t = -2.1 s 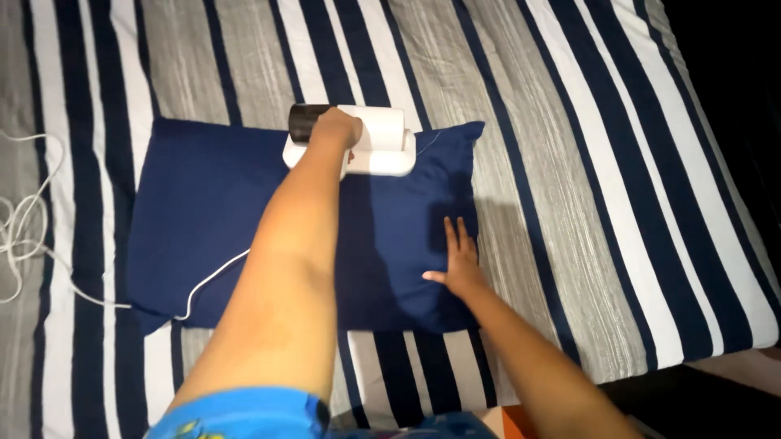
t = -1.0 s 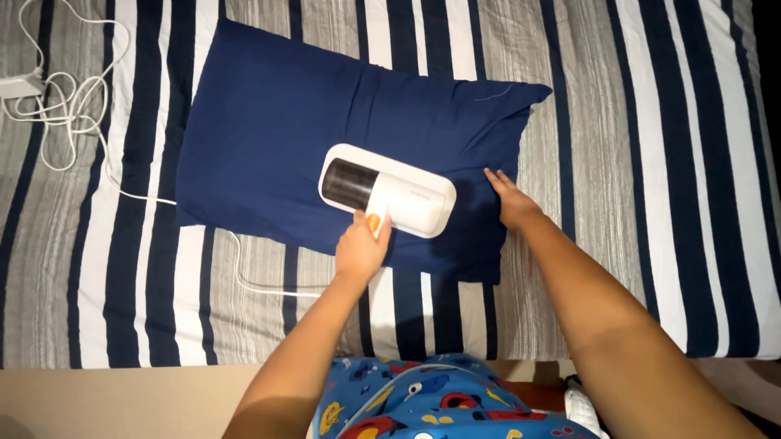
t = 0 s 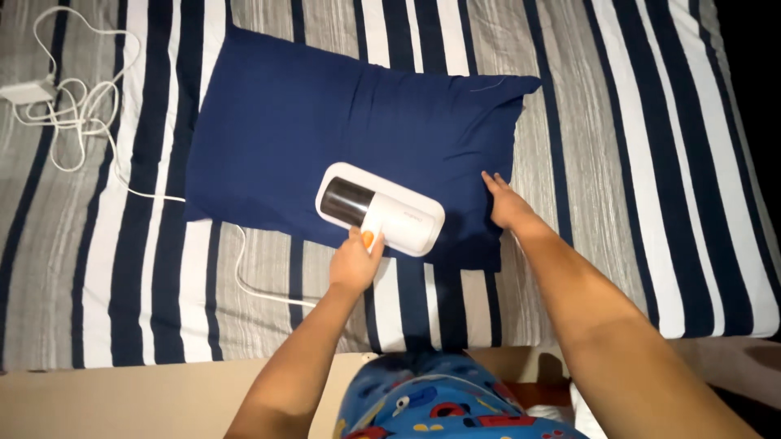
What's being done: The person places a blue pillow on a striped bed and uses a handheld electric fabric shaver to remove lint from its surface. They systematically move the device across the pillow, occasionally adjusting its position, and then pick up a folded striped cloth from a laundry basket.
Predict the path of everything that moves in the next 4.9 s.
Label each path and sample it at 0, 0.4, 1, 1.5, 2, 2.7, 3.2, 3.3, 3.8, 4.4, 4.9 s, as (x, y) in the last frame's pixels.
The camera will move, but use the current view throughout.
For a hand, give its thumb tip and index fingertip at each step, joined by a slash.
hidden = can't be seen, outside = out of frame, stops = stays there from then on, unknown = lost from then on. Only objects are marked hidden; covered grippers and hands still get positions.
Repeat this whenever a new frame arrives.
white handheld fabric cleaner with cord: (379, 210) (367, 239) (488, 59) (478, 90) (487, 141) (463, 224) (451, 123) (455, 99) (471, 91) (485, 138) (462, 229)
left hand: (381, 236)/(360, 236) (370, 253)/(347, 254) (507, 54)/(479, 60) (498, 85)/(479, 90) (507, 160)/(482, 160) (476, 258)/(454, 252) (453, 129)/(420, 137) (460, 96)/(433, 115) (486, 82)/(477, 84) (503, 154)/(480, 153) (469, 264)/(451, 255)
right hand: (499, 213)/(483, 169) (506, 229)/(495, 185) (587, 148)/(584, 114) (589, 163)/(579, 147) (573, 146)/(562, 132) (532, 170)/(517, 145) (549, 191)/(551, 187) (555, 170)/(557, 164) (568, 175)/(565, 168) (574, 126)/(563, 127) (531, 134)/(515, 122)

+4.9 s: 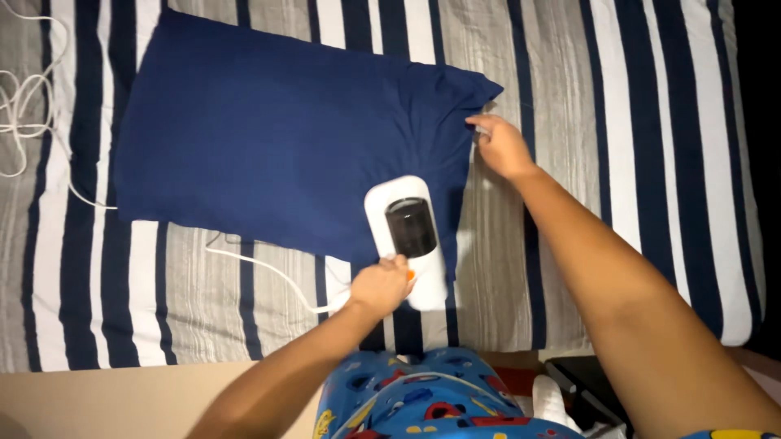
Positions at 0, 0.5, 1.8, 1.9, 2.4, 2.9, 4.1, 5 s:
white handheld fabric cleaner with cord: (408, 240) (360, 115) (342, 169) (338, 180) (314, 241) (238, 127) (222, 149) (130, 85)
navy blue pillow: (297, 146) (303, 157) (309, 152) stops
left hand: (414, 278)/(396, 268) (361, 108)/(339, 132) (344, 197)/(321, 201) (339, 213)/(319, 218) (312, 275)/(294, 273) (203, 131)/(189, 146) (215, 172)/(197, 173) (96, 89)/(92, 110)
right hand: (485, 136)/(469, 120) (452, 135)/(461, 109) (458, 154)/(470, 127) (456, 153)/(472, 121) (404, 138)/(388, 96) (382, 103)/(392, 80) (382, 110)/(390, 86) (300, 73)/(302, 51)

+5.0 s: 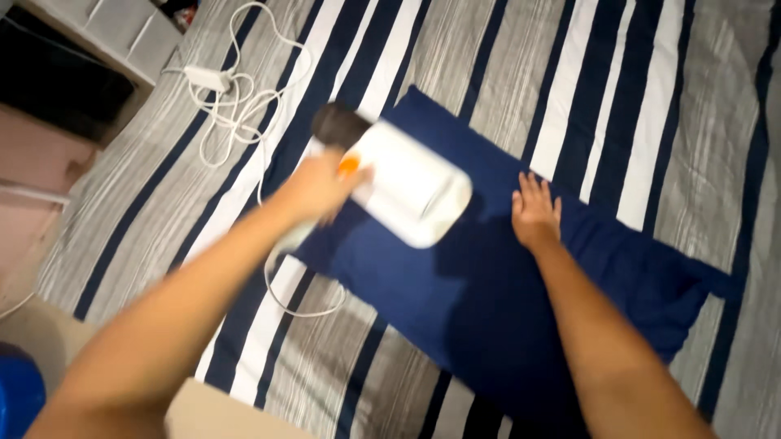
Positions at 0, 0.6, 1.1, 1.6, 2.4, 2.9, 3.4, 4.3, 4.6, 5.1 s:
white handheld fabric cleaner with cord: (394, 174) (429, 127) (330, 231) (270, 198) (406, 163) (475, 126) (446, 172) (362, 294) (363, 299) (540, 140)
navy blue pillow: (494, 262) (494, 262) (500, 256) (547, 216) (529, 274) stops
left hand: (371, 172)/(345, 178) (418, 111)/(401, 127) (306, 244)/(303, 249) (217, 230)/(228, 243) (394, 155)/(371, 177) (482, 107)/(469, 118) (451, 165)/(426, 173) (345, 319)/(331, 307) (348, 315)/(324, 323) (568, 123)/(544, 120)
right hand: (515, 193)/(522, 171) (513, 212)/(522, 188) (517, 191)/(560, 177) (561, 180)/(611, 154) (530, 249)/(562, 207) (519, 276)/(545, 241) (520, 273)/(544, 236) (519, 281)/(542, 241) (562, 267)/(589, 228) (601, 276)/(622, 249)

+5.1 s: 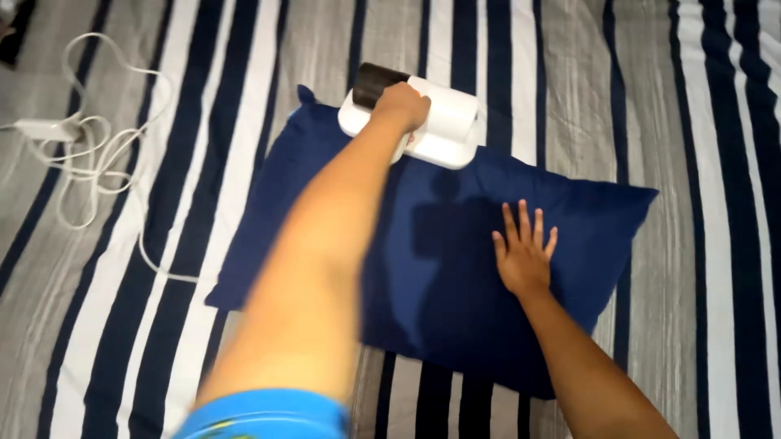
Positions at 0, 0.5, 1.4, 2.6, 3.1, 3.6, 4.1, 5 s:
white handheld fabric cleaner with cord: (410, 117) (397, 163) (354, 293) (470, 140) (471, 188) (447, 295) (429, 380) (580, 195)
left hand: (429, 97)/(409, 98) (410, 153)/(400, 161) (352, 336)/(328, 332) (485, 126)/(463, 133) (486, 184)/(460, 185) (456, 323)/(426, 314) (437, 421)/(407, 405) (614, 193)/(589, 195)
right hand: (494, 233)/(506, 204) (492, 237)/(502, 207) (492, 270)/(503, 234) (547, 245)/(564, 217) (546, 257)/(562, 229) (556, 293)/(567, 259) (566, 294)/(573, 258) (693, 311)/(679, 283)

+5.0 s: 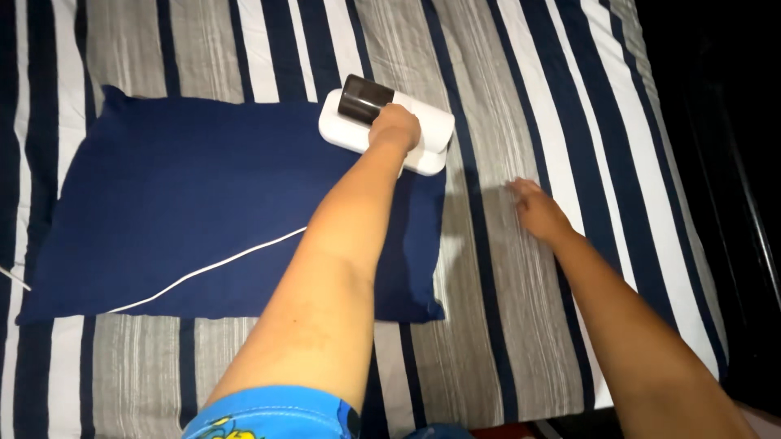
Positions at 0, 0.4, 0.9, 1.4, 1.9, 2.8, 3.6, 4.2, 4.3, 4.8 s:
white handheld fabric cleaner with cord: (388, 126) (393, 177) (386, 281) (323, 354) (291, 179) (293, 204) (278, 314) (193, 316) (155, 255) (206, 118)
left hand: (413, 115)/(400, 124) (416, 184)/(392, 185) (406, 323)/(384, 316) (336, 399)/(314, 384) (278, 185)/(256, 193) (300, 213)/(284, 220) (285, 356)/(265, 348) (171, 351)/(160, 356) (127, 280)/(110, 288) (205, 100)/(201, 114)
right hand: (524, 207)/(510, 184) (505, 190)/(491, 177) (498, 205)/(484, 189) (433, 202)/(419, 182) (399, 186)/(404, 158) (401, 213)/(405, 184) (379, 241)/(383, 199) (318, 177)/(319, 144) (308, 167)/(311, 139) (313, 176)/(315, 148)

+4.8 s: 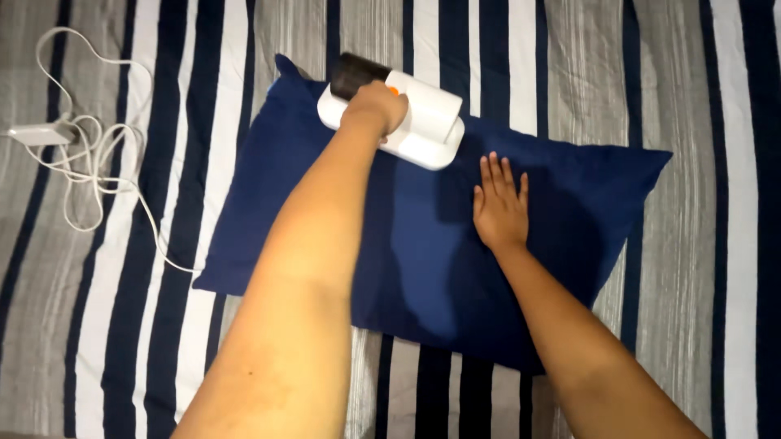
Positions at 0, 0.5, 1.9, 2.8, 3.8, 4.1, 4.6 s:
white handheld fabric cleaner with cord: (393, 111) (377, 138) (214, 247) (277, 129) (252, 248) (247, 281) (239, 246)
left hand: (403, 93)/(386, 104) (387, 132)/(371, 145) (178, 276)/(172, 286) (263, 123)/(257, 146) (232, 274)/(225, 265) (229, 310)/(225, 303) (217, 273)/(200, 268)
right hand: (477, 189)/(485, 159) (474, 195)/(482, 163) (388, 159)/(391, 127) (392, 179)/(396, 148) (394, 190)/(400, 158) (393, 189)/(399, 156) (465, 184)/(472, 153)

